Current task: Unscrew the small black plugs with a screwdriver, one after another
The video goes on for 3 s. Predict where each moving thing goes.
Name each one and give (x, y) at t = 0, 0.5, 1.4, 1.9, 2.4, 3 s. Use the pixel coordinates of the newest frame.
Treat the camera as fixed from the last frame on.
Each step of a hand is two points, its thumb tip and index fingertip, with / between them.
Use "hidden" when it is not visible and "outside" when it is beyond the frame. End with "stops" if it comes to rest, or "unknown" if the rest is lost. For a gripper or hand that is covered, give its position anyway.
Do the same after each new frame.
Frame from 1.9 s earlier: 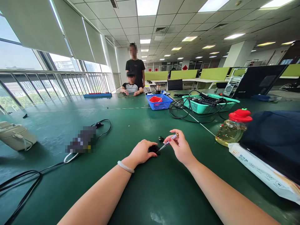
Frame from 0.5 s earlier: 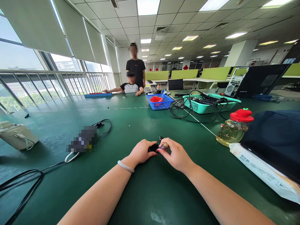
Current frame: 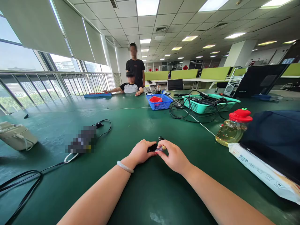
small silver screwdriver: (161, 149) (166, 142) (174, 134) (171, 138) (170, 139) (175, 137)
left hand: (157, 153)/(158, 148) (155, 153)/(157, 143) (147, 143)/(154, 136) (148, 144)/(148, 145) (153, 149)/(154, 146) (156, 152)/(158, 146)
right hand: (158, 150)/(158, 150) (165, 142)/(166, 139) (173, 133)/(175, 132) (170, 137)/(170, 135) (167, 138)/(168, 136) (176, 132)/(178, 131)

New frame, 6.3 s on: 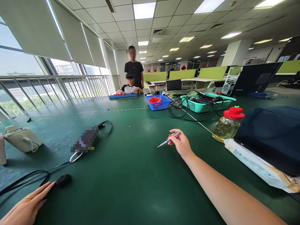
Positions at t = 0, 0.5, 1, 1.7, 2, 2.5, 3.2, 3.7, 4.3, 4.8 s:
small silver screwdriver: (169, 140) (169, 140) (169, 140) (169, 140) (167, 141) (166, 141) (158, 153) (155, 157) (162, 147) (164, 142)
small black plug: (64, 180) (64, 180) (62, 181) (66, 180) (101, 161) (151, 144) stops
right hand: (169, 135)/(170, 132) (169, 135)/(170, 132) (169, 135)/(171, 132) (168, 135)/(170, 133) (167, 135)/(168, 133) (164, 140)/(164, 139) (156, 152)/(152, 152) (155, 158)/(152, 162) (160, 147)/(158, 149) (164, 142)/(163, 143)

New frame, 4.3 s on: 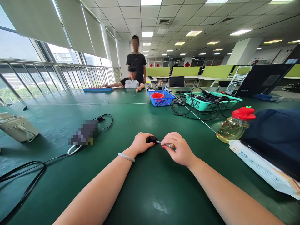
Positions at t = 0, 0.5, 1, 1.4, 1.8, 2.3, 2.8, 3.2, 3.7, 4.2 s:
small silver screwdriver: (166, 144) (168, 139) (168, 140) (166, 144) (169, 138) (171, 135) (168, 139) (171, 135) (170, 137) (169, 139)
right hand: (164, 144)/(162, 146) (168, 139)/(167, 141) (168, 140)/(166, 142) (165, 144)/(162, 147) (168, 138)/(167, 140) (171, 133)/(171, 134) (168, 138)/(166, 140) (171, 133)/(170, 135) (169, 134)/(169, 137) (168, 138)/(167, 140)

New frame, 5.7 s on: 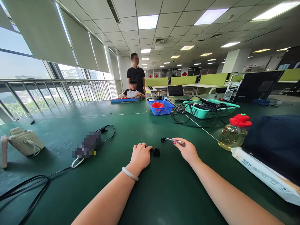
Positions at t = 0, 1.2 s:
left hand: (149, 149)/(152, 148) (157, 154)/(158, 151)

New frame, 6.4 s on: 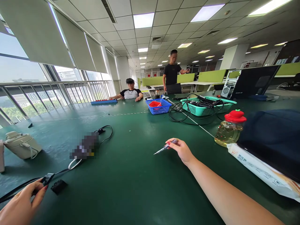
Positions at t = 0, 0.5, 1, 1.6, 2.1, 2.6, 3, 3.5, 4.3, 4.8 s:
small silver screwdriver: (165, 148) (165, 147) (166, 147) (166, 147) (166, 147) (165, 147) (165, 145) (153, 157) (154, 159) (160, 156)
small black plug: (59, 186) (61, 185) (62, 185) (63, 185) (96, 169) (125, 155) (145, 145) (147, 147) stops
right hand: (167, 142)/(166, 143) (167, 142)/(166, 143) (167, 142)/(166, 143) (167, 142)/(166, 143) (167, 142)/(166, 143) (166, 142)/(165, 143) (163, 146)/(162, 146) (155, 162)/(149, 162) (154, 162)/(149, 162) (157, 156)/(157, 160)

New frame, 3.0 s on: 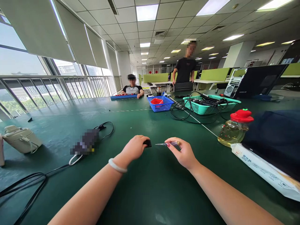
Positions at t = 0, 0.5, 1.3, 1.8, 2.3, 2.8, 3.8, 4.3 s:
small silver screwdriver: (168, 144) (156, 155) (156, 158) (163, 155) (162, 156) (166, 151) (168, 147) (162, 157)
left hand: (145, 146)/(149, 141) (149, 147)/(151, 138) (151, 149)/(154, 140) stops
right hand: (167, 144)/(165, 144) (157, 160)/(151, 160) (156, 160)/(151, 160) (159, 155)/(159, 158) (159, 154)/(161, 160) (162, 149)/(164, 156) (165, 144)/(165, 151) (159, 156)/(160, 160)

